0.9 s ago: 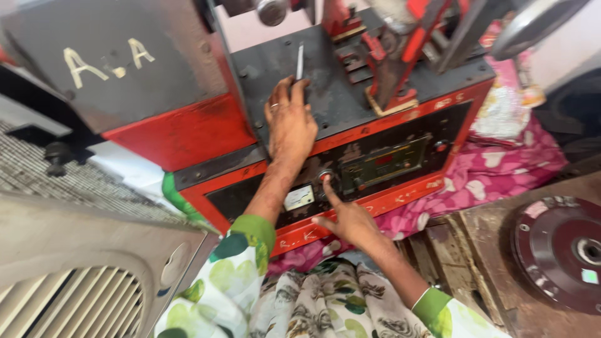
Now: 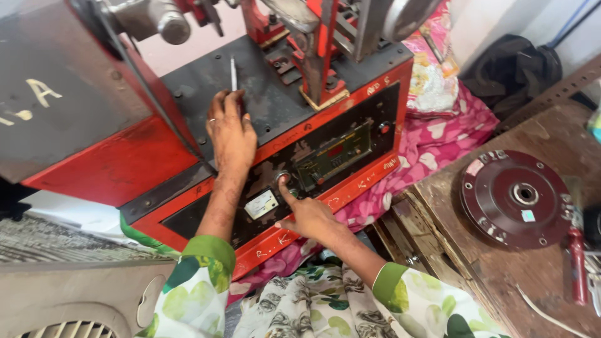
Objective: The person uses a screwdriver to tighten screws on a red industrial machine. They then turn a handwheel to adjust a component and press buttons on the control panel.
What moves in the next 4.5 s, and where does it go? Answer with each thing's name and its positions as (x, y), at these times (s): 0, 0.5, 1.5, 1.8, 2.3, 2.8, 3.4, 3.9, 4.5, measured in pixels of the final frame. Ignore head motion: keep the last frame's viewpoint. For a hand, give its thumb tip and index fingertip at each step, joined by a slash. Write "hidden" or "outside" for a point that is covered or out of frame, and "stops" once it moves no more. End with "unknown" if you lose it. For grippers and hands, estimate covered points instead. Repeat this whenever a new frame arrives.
right hand: (281, 226)/(286, 177) (278, 226)/(283, 181) (307, 237)/(296, 195) (310, 238)/(295, 199) (317, 216)/(320, 202) (313, 171)/(316, 183) (311, 170)/(316, 185) (311, 179)/(326, 179) (336, 161)/(349, 155)

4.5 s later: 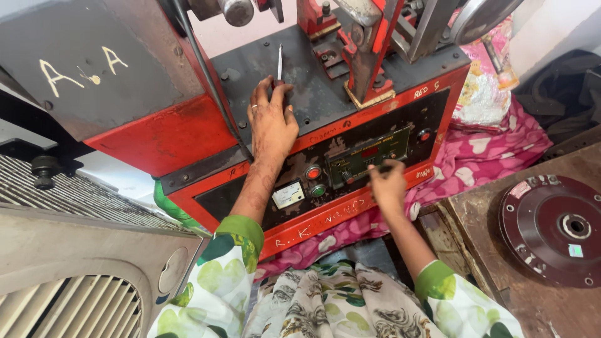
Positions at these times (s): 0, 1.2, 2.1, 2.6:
left hand: (288, 110)/(287, 86) (277, 38)/outside outside (269, 10)/outside
right hand: (368, 164)/(382, 160) (307, 45)/(301, 30) outside (287, 39)/outside

